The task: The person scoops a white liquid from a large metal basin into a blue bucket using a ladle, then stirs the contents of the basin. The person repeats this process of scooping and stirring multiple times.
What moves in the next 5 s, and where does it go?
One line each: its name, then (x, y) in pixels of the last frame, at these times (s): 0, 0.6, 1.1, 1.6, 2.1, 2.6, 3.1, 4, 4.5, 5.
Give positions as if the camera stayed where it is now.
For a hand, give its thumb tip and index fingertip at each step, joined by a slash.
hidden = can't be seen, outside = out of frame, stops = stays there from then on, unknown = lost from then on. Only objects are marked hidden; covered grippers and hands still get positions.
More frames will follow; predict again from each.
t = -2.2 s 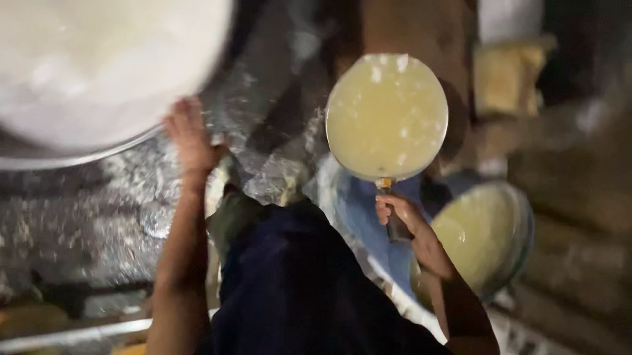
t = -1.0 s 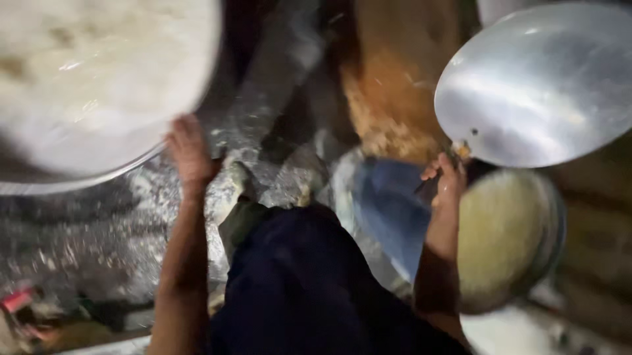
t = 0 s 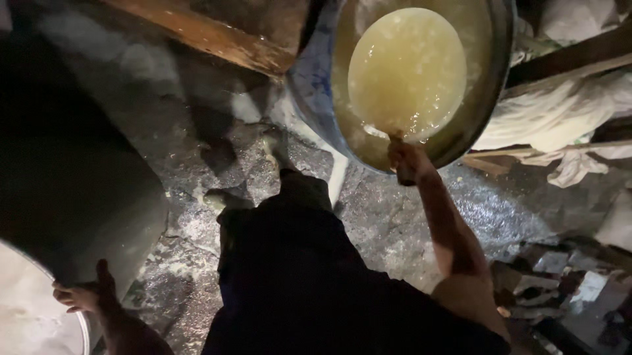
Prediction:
large metal ladle with short handle: (406, 83) (277, 71) outside outside outside (428, 102) (388, 85) outside outside outside
left hand: (102, 252)/(36, 285) (140, 218)/(76, 238) (161, 204)/(113, 205) (161, 204)/(107, 206) (131, 224)/(76, 234) (87, 259)/(29, 289) (80, 262)/(27, 286) (274, 310)/(288, 306) (263, 298)/(267, 289) (254, 307)/(256, 297)
right hand: (396, 145)/(397, 151) (325, 142)/(332, 143) (82, 182)/(84, 183) outside (392, 91)/(401, 92) (390, 142)/(387, 143) (384, 161)/(383, 172) (57, 125)/(62, 119) outside outside

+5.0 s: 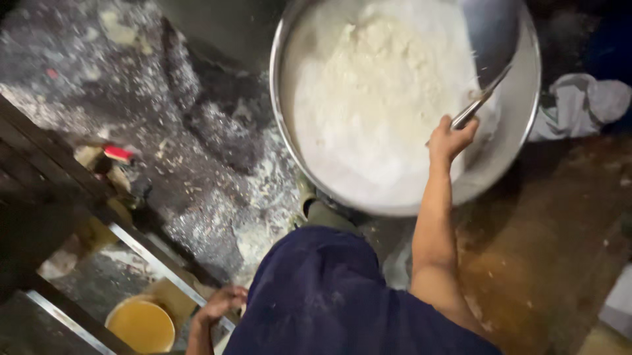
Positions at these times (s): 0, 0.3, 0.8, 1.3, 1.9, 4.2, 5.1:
large metal ladle with short handle: (492, 49) (477, 28) (428, 23) (396, 24) (350, 59) hidden (393, 159)
left hand: (251, 298)/(255, 294) (257, 301)/(265, 294) (259, 305)/(265, 306) (228, 223)/(226, 225) (206, 226)/(203, 232) (271, 92)/(258, 71) unknown
right hand: (451, 115)/(473, 109) (442, 98)/(459, 94) (417, 70)/(424, 67) (392, 67)/(400, 65) (352, 101)/(369, 96) unknown

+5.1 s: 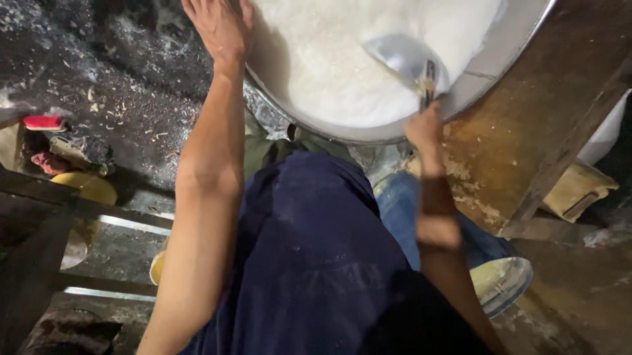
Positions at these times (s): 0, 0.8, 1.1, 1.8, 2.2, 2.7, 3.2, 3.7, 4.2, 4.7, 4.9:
large metal ladle with short handle: (410, 63) hidden hidden outside (404, 53) (459, 59) outside outside outside (392, 59) (415, 84)

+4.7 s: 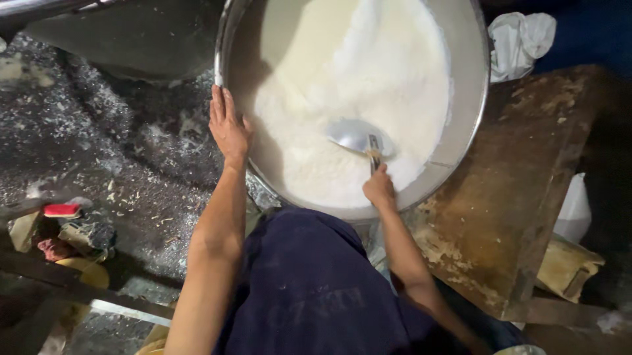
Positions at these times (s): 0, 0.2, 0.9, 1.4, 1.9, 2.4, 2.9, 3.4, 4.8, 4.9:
large metal ladle with short handle: (359, 140) (380, 158) (400, 34) (322, 34) (346, 104) (395, 162) (368, 67) (312, 25) (408, 69) (410, 79)
left hand: (243, 118)/(225, 88) (240, 118)/(223, 88) (245, 123)/(231, 93) (249, 125)/(233, 94) (251, 121)/(233, 90) (254, 122)/(234, 91) (251, 122)/(234, 91) (247, 125)/(232, 96) stops
right hand: (372, 182)/(382, 170) (395, 198)/(404, 186) (382, 83)/(405, 72) (331, 81)/(345, 68) (352, 143)/(365, 127) (406, 201)/(416, 190) (392, 130)/(402, 118) (346, 50)/(347, 47) (395, 99)/(412, 90) (396, 110)/(414, 104)

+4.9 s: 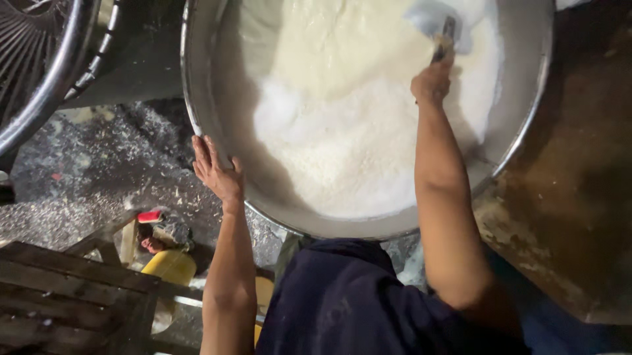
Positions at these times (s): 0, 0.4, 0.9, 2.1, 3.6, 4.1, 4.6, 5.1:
large metal ladle with short handle: (438, 26) (460, 87) (434, 144) (291, 51) (413, 193) (510, 224) (601, 224) (475, 64)
left hand: (232, 156)/(205, 134) (236, 153)/(208, 131) (233, 146)/(202, 126) (231, 149)/(205, 133) (223, 131)/(197, 123) (230, 129)/(202, 120) (223, 129)/(197, 121) (210, 137)/(195, 135)
right hand: (423, 75)/(449, 59) (429, 131)/(439, 132) (394, 162)/(398, 159) (305, 105)/(324, 88) (454, 237)/(461, 220) (568, 297)/(593, 284) outside (460, 125)/(484, 115)

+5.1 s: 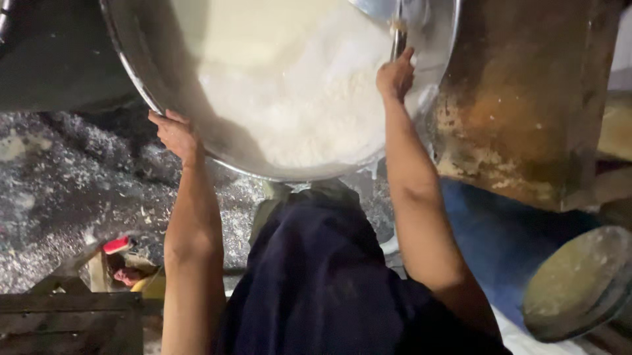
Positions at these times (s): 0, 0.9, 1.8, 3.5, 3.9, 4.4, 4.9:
large metal ladle with short handle: (391, 8) (370, 74) (224, 51) (403, 131) (505, 142) (430, 47) (399, 72)
left hand: (171, 110)/(156, 111) (164, 124)/(160, 128) (157, 116)/(150, 118) (190, 103)/(188, 108) (184, 111)/(163, 106) (178, 118)/(136, 116) (166, 121)/(130, 118)
right hand: (393, 64)/(410, 51) (348, 112)/(350, 115) (264, 88)/(269, 70) (453, 172)/(465, 145) (590, 199)/(602, 175) (479, 107)/(504, 84) (364, 113)/(368, 112)

